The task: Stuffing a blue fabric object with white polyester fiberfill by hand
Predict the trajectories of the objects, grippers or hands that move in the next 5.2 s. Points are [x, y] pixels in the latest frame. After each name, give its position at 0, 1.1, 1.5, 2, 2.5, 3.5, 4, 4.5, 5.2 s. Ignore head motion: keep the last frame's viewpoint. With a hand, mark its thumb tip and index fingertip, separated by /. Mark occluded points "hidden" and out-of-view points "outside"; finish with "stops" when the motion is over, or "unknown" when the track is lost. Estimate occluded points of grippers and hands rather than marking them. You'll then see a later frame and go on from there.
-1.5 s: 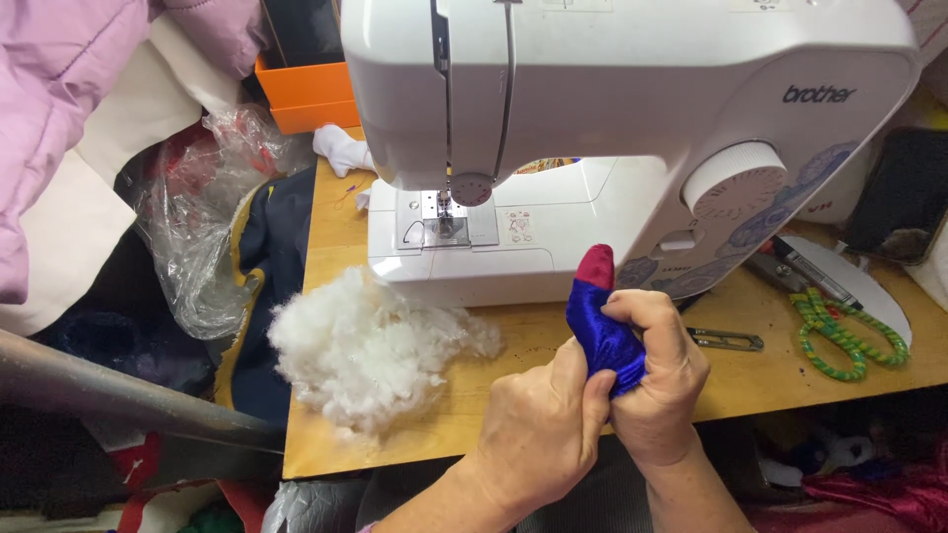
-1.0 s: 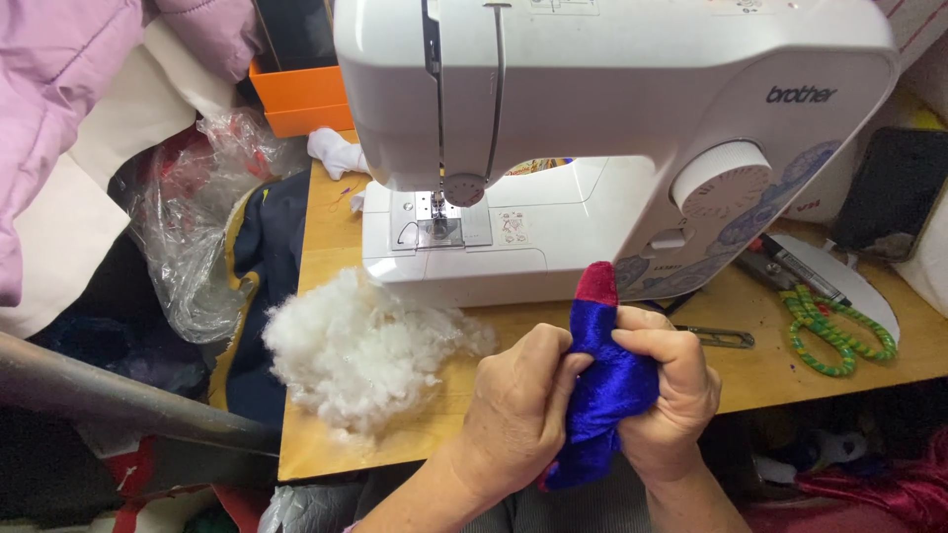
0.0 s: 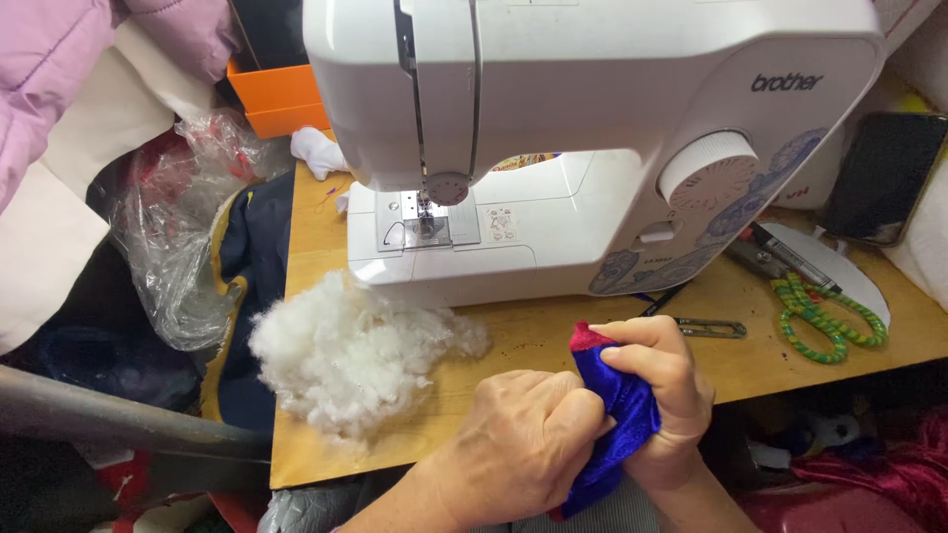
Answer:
blue velvet toy with red tips: [619, 412] [631, 446] [614, 434] [657, 423] [658, 450] [652, 404] [625, 402] [624, 424] [639, 409]
left hand: [610, 418]/[569, 435] [628, 392]/[594, 382] [588, 347]/[581, 331] [583, 364]/[594, 292] [632, 396]/[595, 383] [545, 313]/[540, 262] [592, 347]/[598, 311] [616, 375]/[622, 358] [604, 363]/[614, 327]
right hand: [607, 385]/[613, 357] [621, 390]/[625, 399] [608, 379]/[613, 359] [638, 376]/[648, 361] [619, 398]/[612, 365] [613, 363]/[621, 319] [614, 356]/[618, 320] [594, 370]/[595, 308] [618, 351]/[633, 341]

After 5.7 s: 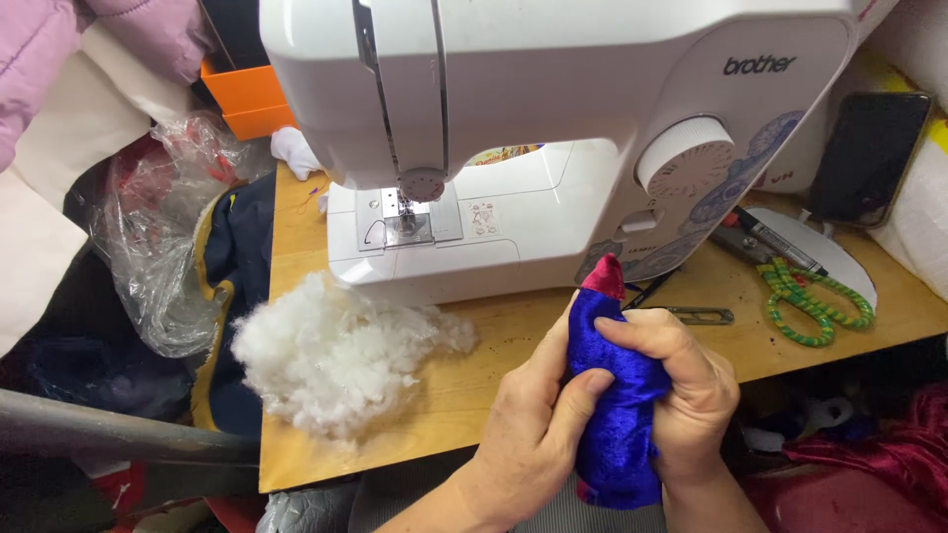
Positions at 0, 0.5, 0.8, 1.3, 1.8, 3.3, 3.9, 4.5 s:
blue velvet toy with red tips: [619, 392] [619, 397] [623, 405] [630, 427] [608, 417] [599, 455] [596, 432] [590, 438]
left hand: [601, 372]/[595, 294] [586, 412]/[577, 426] [587, 404]/[581, 389] [600, 419]/[590, 422] [568, 395]/[558, 404] [556, 416]/[550, 427] [533, 388]/[522, 405] [547, 419]/[532, 430]
right hand: [612, 349]/[606, 328] [594, 334]/[589, 310] [611, 351]/[613, 326] [628, 363]/[621, 353] [590, 385]/[611, 354] [580, 457]/[577, 403] [569, 443]/[552, 357] [568, 430]/[584, 379]

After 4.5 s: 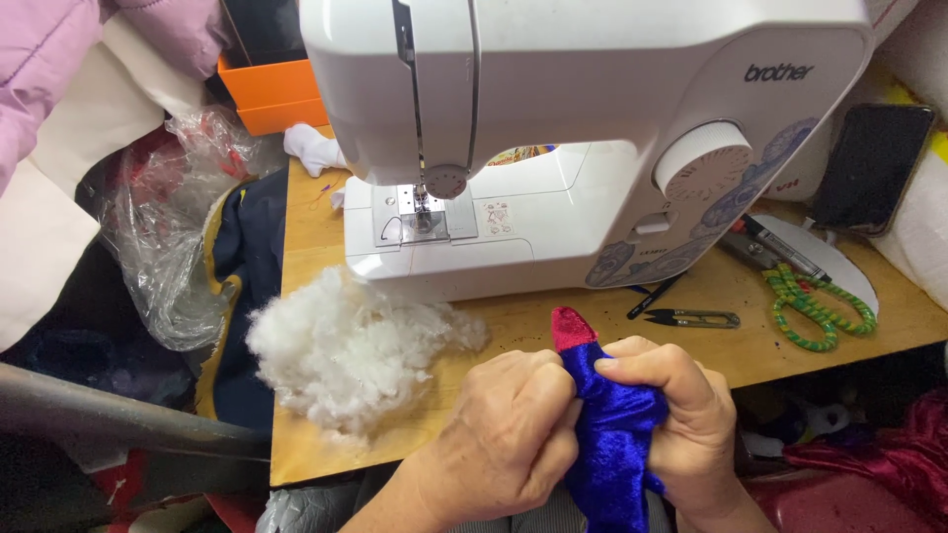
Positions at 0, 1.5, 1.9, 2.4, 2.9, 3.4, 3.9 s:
blue velvet toy with red tips: [612, 432] [628, 435] [624, 450] [602, 431] [655, 408] [653, 390] [635, 346]
left hand: [571, 412]/[556, 423] [560, 377]/[531, 335] [601, 393]/[586, 365] [595, 373]/[572, 345] [598, 367]/[576, 336] [564, 343]/[541, 329] [551, 340]/[542, 318]
right hand: [588, 425]/[603, 375] [596, 381]/[589, 350] [613, 404]/[614, 382] [579, 370]/[576, 339] [607, 421]/[597, 327] [616, 348]/[588, 335] [602, 323]/[570, 313]

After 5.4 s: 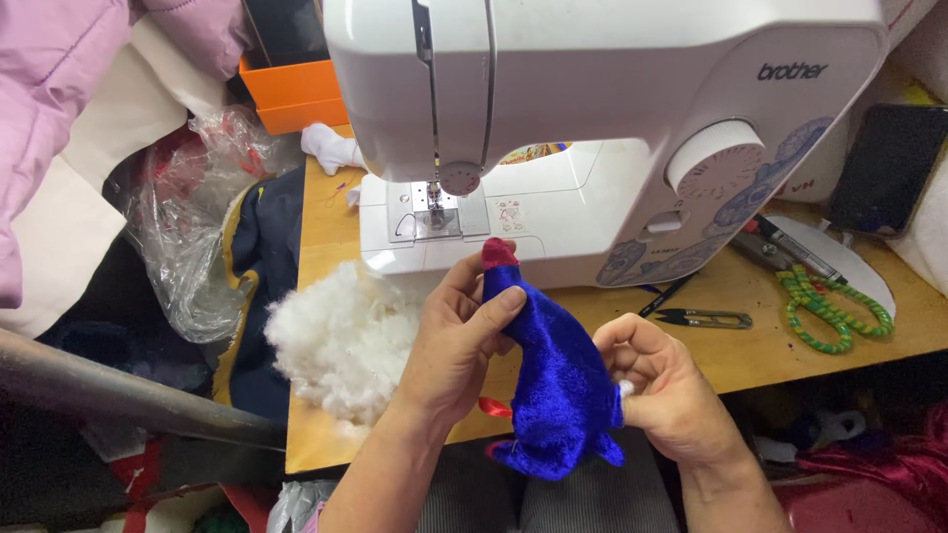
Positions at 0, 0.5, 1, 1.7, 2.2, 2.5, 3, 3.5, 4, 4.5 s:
blue velvet toy with red tips: [557, 378] [546, 359] [564, 344] [581, 354] [552, 366] [458, 454] [577, 414] [555, 455] [638, 389] [522, 448]
pile of white fiberfill: [347, 338] [347, 338] [347, 338] [347, 338] [368, 341] [402, 345] [346, 315] [360, 357] stops
tuft of white fiberfill: hidden hidden hidden hidden hidden hidden [531, 330] [526, 333] [486, 322] [482, 334]
left hand: [519, 293]/[511, 256] [527, 318]/[508, 282] [570, 370]/[552, 378] [582, 388]/[567, 392] [339, 405]/[352, 313] [409, 394]/[404, 311] [371, 359]/[373, 315] [541, 367]/[520, 331] [481, 343]/[451, 317] [454, 340]/[448, 288]
right hand: [584, 410]/[595, 357] [597, 365]/[614, 344] [593, 371]/[606, 360] [602, 374]/[598, 360] [565, 375]/[567, 361] [432, 419]/[434, 411] [566, 363]/[584, 365] [567, 411]/[552, 409] [652, 427]/[634, 424] [514, 383]/[510, 384]

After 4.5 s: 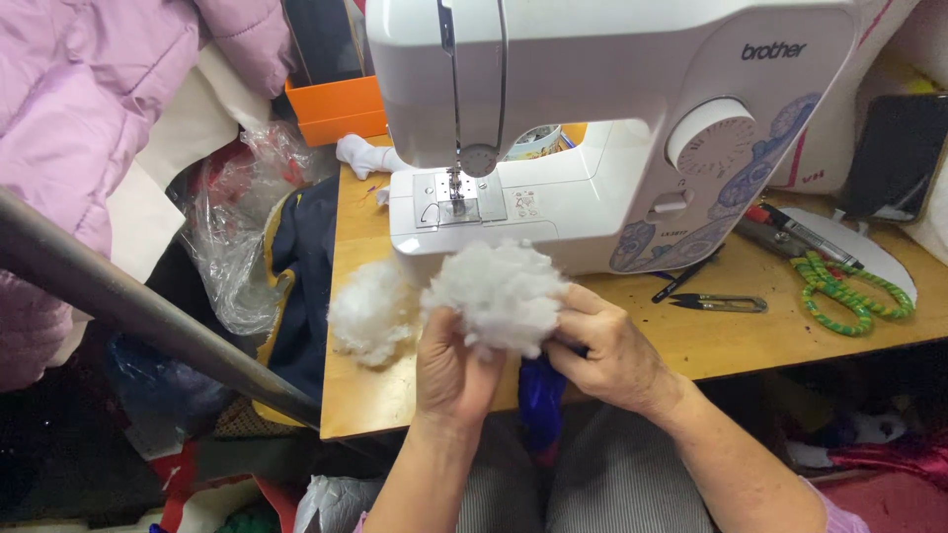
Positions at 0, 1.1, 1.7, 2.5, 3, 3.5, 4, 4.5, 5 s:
blue velvet toy with red tips: [539, 397] [619, 333] [628, 298] [628, 264] [604, 264] [612, 256] [628, 253] [622, 260] [622, 264]
tuft of white fiberfill: [501, 296] [628, 256] [495, 260] [576, 319] [644, 302] [571, 290] [583, 313] [583, 294] [590, 319]
left hand: [475, 303]/[470, 260] [537, 344]/[477, 262] [488, 284]/[492, 272] [579, 282]/[537, 227] [621, 366]/[638, 274] [581, 286]/[545, 235] [600, 311]/[591, 294] [598, 294]/[573, 287] [579, 315]/[601, 297]
right hand: [531, 338]/[527, 338] [645, 301]/[653, 244] [666, 271]/[665, 280] [633, 275]/[641, 279] [615, 293]/[627, 280] [619, 272]/[621, 269] [609, 293]/[602, 292] [607, 300]/[609, 299] [609, 305]/[608, 298]

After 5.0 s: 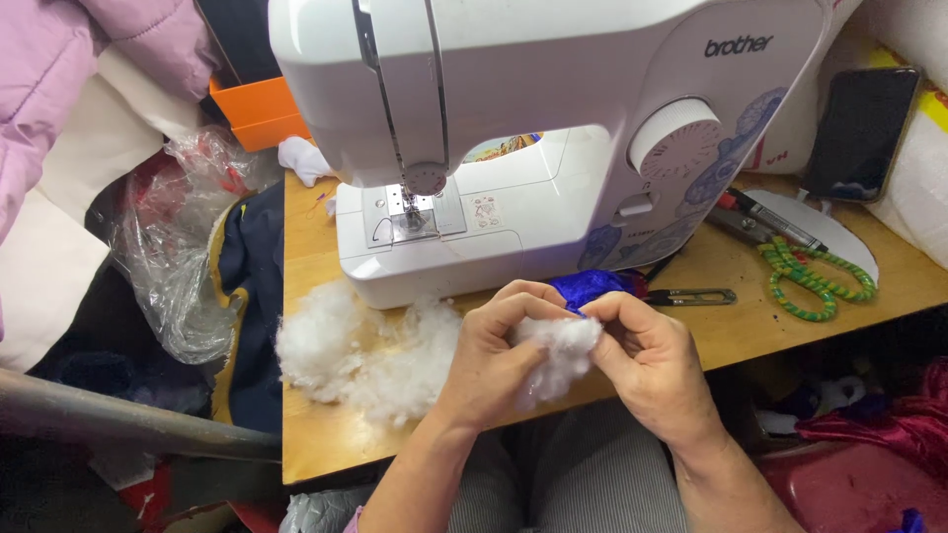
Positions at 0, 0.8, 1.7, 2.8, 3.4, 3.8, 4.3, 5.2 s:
blue velvet toy with red tips: [590, 289] [598, 284] [590, 283] [606, 285] [598, 284] [595, 284] [604, 265] [630, 294]
tuft of white fiberfill: [558, 349] [559, 352] [550, 374] [575, 366] [555, 366] [553, 367] [584, 371] [567, 346]
left hand: [547, 349]/[569, 329] [550, 346]/[571, 310] [553, 316]/[543, 300] [564, 364]/[587, 322] [560, 322]/[540, 325] [557, 328]/[553, 287] [564, 339]/[551, 326] [562, 337]/[583, 342]
right hand: [578, 332]/[576, 323] [590, 337]/[585, 334] [582, 336]/[579, 334] [603, 329]/[602, 332] [585, 349]/[583, 348] [587, 344]/[588, 345] [591, 352]/[609, 348] [588, 347]/[595, 351]

